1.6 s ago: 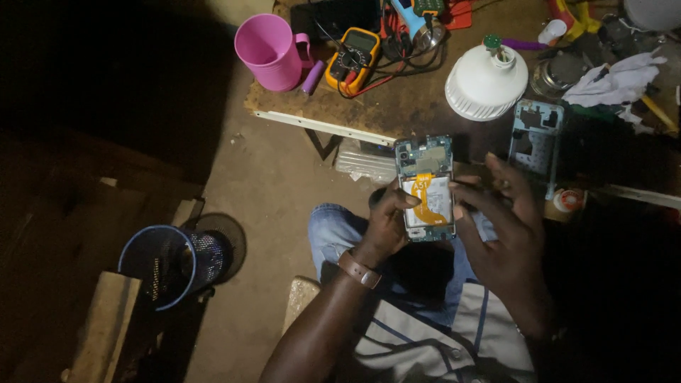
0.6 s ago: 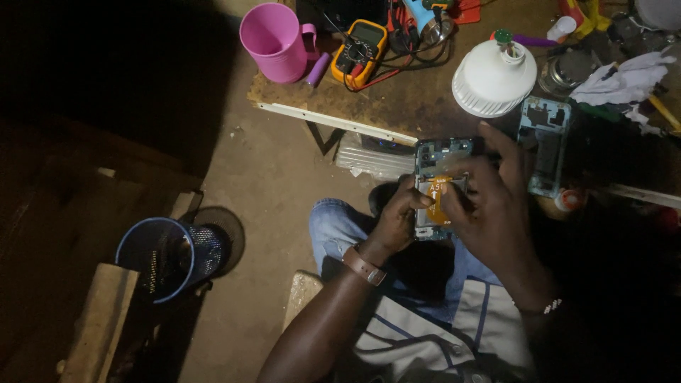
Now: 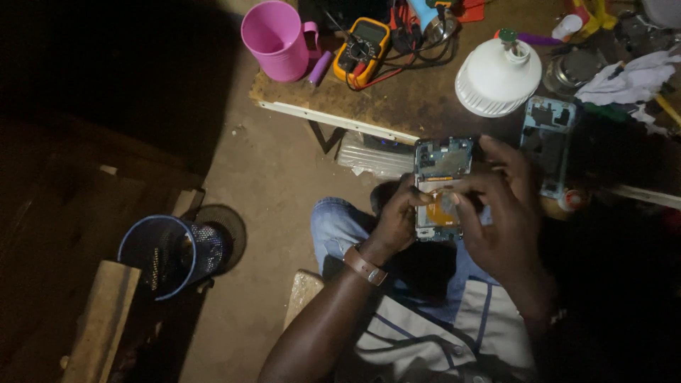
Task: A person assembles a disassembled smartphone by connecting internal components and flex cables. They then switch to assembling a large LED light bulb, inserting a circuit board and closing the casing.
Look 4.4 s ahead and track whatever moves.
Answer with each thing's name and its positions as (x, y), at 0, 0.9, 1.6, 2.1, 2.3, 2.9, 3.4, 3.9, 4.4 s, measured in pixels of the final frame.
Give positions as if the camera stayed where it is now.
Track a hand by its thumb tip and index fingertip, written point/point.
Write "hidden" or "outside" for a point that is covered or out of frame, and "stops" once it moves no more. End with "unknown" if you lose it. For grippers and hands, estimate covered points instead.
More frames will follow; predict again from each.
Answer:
left hand: (419, 200)/(429, 207) (422, 193)/(435, 180) (425, 205)/(429, 199) (440, 186)/(458, 175) (439, 186)/(455, 180) (436, 183)/(450, 170) (436, 178)/(453, 175) (434, 178)/(452, 172) (431, 174)/(450, 175)
right hand: (456, 195)/(459, 197) (457, 210)/(461, 214) (458, 210)/(488, 165) (446, 198)/(481, 147) (451, 196)/(476, 149) (448, 180)/(454, 169) (447, 177)/(452, 166) (449, 176)/(455, 168) (443, 169)/(457, 166)

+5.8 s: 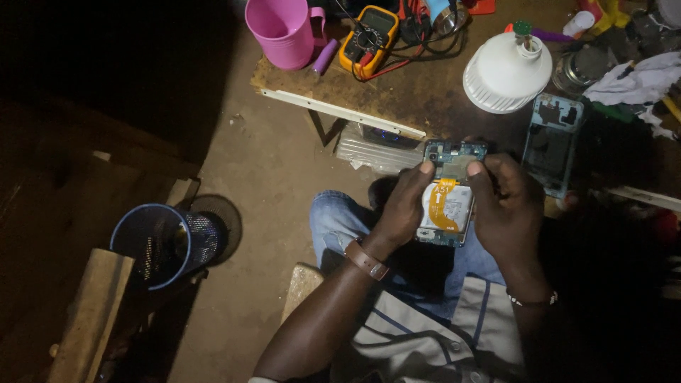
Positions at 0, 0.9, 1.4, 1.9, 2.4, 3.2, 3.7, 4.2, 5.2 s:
opened smartphone with orange flex cable: (450, 194) (450, 195) (450, 195) (451, 196) (450, 196) (451, 197) (453, 199) (449, 195) (432, 186)
left hand: (427, 164)/(455, 166) (415, 196)/(425, 189) (425, 191)/(432, 188) (423, 196)/(429, 193) (427, 187)/(438, 179) (435, 186)/(453, 174) (453, 194)/(460, 173) (440, 198)/(441, 187) (405, 172)/(431, 160)
right hand: (479, 162)/(470, 175) (486, 162)/(465, 182) (485, 162)/(466, 185) (486, 163)/(468, 185) (484, 165)/(470, 183) (491, 162)/(473, 177) (470, 151)/(472, 151) (529, 181)/(558, 171) (592, 206)/(603, 207)

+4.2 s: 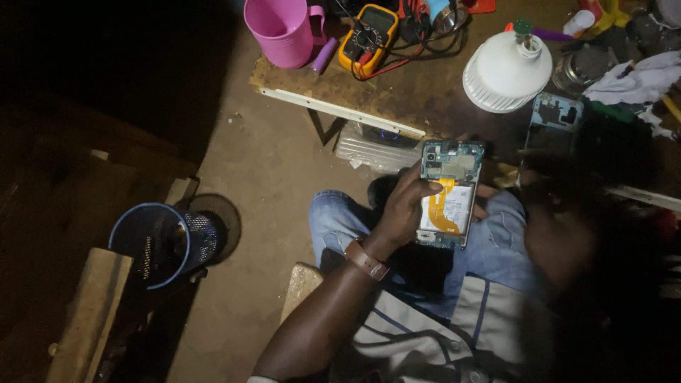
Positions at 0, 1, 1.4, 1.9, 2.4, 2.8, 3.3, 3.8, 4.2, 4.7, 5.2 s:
opened smartphone with orange flex cable: (448, 195) (433, 186) (560, 160) (592, 142) (575, 140) (572, 140) (569, 138) (570, 144) (575, 157) (599, 161) (618, 163)
light blue phone frame: (553, 136) (553, 136) (553, 136) (553, 136) (543, 140) (537, 147) (538, 135) (546, 141) (552, 146) (559, 152) (575, 141)
left hand: (439, 198)/(441, 187) (404, 172)/(430, 159) (580, 130)/(533, 90) (505, 152)/(507, 140) (518, 173)/(504, 157) (520, 180)/(516, 156) (536, 177)/(516, 151) (538, 180)/(519, 150) (539, 196)/(523, 165) (581, 201)/(576, 164) (615, 216)/(607, 173)
right hand: (529, 181)/(557, 171) (591, 206)/(602, 207) (543, 217)/(567, 182) (600, 187)/(597, 162) (581, 178)/(579, 155) (573, 174)/(581, 151) (565, 181)/(589, 149) (605, 172)/(605, 138) (598, 145)/(589, 138) (594, 162)/(590, 150) (639, 159)/(641, 143)

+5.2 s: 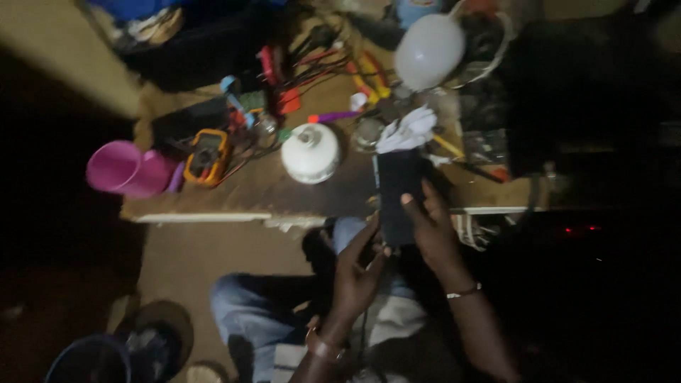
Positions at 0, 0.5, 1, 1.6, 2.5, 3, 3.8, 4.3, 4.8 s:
opened smartphone with orange flex cable: (402, 197) (503, 150) (589, 97) (578, 83) (578, 83) (578, 83) (578, 83) (578, 83) hidden
light blue phone frame: (378, 186) (475, 144) (549, 91) (547, 84) (545, 76) (545, 76) (545, 76) (545, 76) hidden
crumpled white tissue: (408, 130) (408, 130) (408, 130) (408, 130) (408, 130) (408, 130) (328, 188) (277, 188) (279, 217)
left hand: (387, 247)/(378, 215) (401, 249)/(393, 212) (575, 130)/(562, 109) (546, 106)/(544, 102) (537, 169)/(521, 134) (291, 249)/(274, 223) (329, 204)/(330, 187) (275, 190)/(276, 178) (266, 182)/(277, 183)
right hand: (405, 193)/(421, 175) (510, 152)/(530, 127) (580, 88)/(599, 68) outside/(679, 94) (638, 167)/(627, 166) (434, 146)/(435, 118) (351, 223)/(348, 191) (419, 140)/(425, 132) (420, 160)/(422, 139)

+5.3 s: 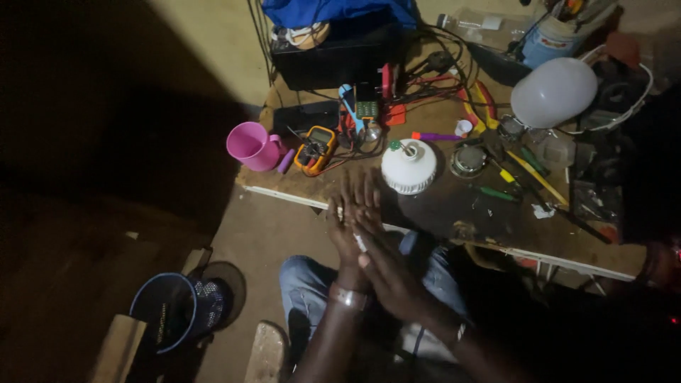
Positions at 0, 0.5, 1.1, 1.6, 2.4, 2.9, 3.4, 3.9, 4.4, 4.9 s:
crumpled white tissue: (359, 242) (395, 234) (438, 217) (441, 190) (431, 203) (434, 204) (433, 203) (432, 204) (431, 204) (435, 211)
keypad mobile phone: (366, 103) (366, 103) (366, 103) (365, 84) (320, 98) (319, 102) (323, 105) stops
left hand: (337, 201)/(353, 177) (358, 191)/(383, 169) (395, 182)/(381, 154) (377, 99)/(350, 94) (318, 106)/(318, 107) (317, 104)/(320, 108) (326, 111)/(324, 104) (326, 114)/(327, 118) (318, 113)/(316, 122) (303, 132)/(313, 93)
right hand: (366, 252)/(357, 218) (396, 240)/(377, 222) (433, 223)/(431, 206) (454, 197)/(436, 176) (441, 201)/(423, 185) (443, 201)/(425, 188) (441, 200)/(425, 187) (441, 201)/(423, 188) (442, 200)/(425, 189) (445, 206)/(429, 194)

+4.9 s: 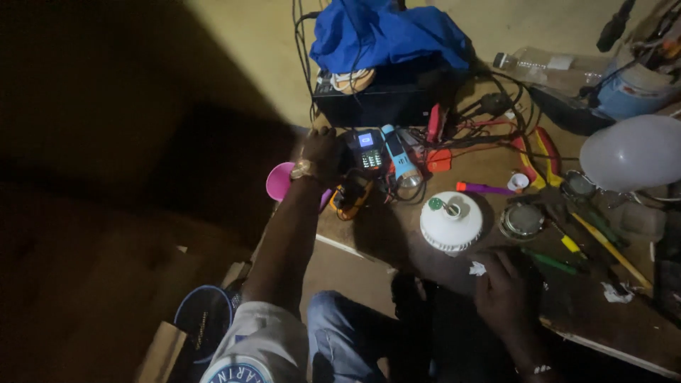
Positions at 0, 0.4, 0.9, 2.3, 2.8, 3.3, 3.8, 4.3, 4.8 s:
crumpled white tissue: (478, 269) (476, 263) (469, 258) hidden hidden (388, 219) (389, 217) (377, 207) hidden
white LED bulb body with circuit board: (451, 221) (451, 221) (451, 221) (426, 223) (429, 225) (429, 225) (429, 225) (433, 224) (443, 215)
left hand: (341, 172)/(354, 134) (339, 135)/(346, 129) (335, 137)/(341, 135) (388, 207)/(394, 211) (387, 211)/(390, 208) (397, 219)/(395, 206) (386, 227)/(390, 212) (435, 247)/(412, 203) (463, 244)/(427, 189)
right hand: (487, 274)/(470, 259) (491, 267)/(468, 254) (483, 263)/(463, 251) (414, 254)/(444, 200) (518, 201)/(511, 188) (508, 191)/(512, 178) (506, 192)/(510, 177) (567, 216)/(574, 201) (605, 184)/outside

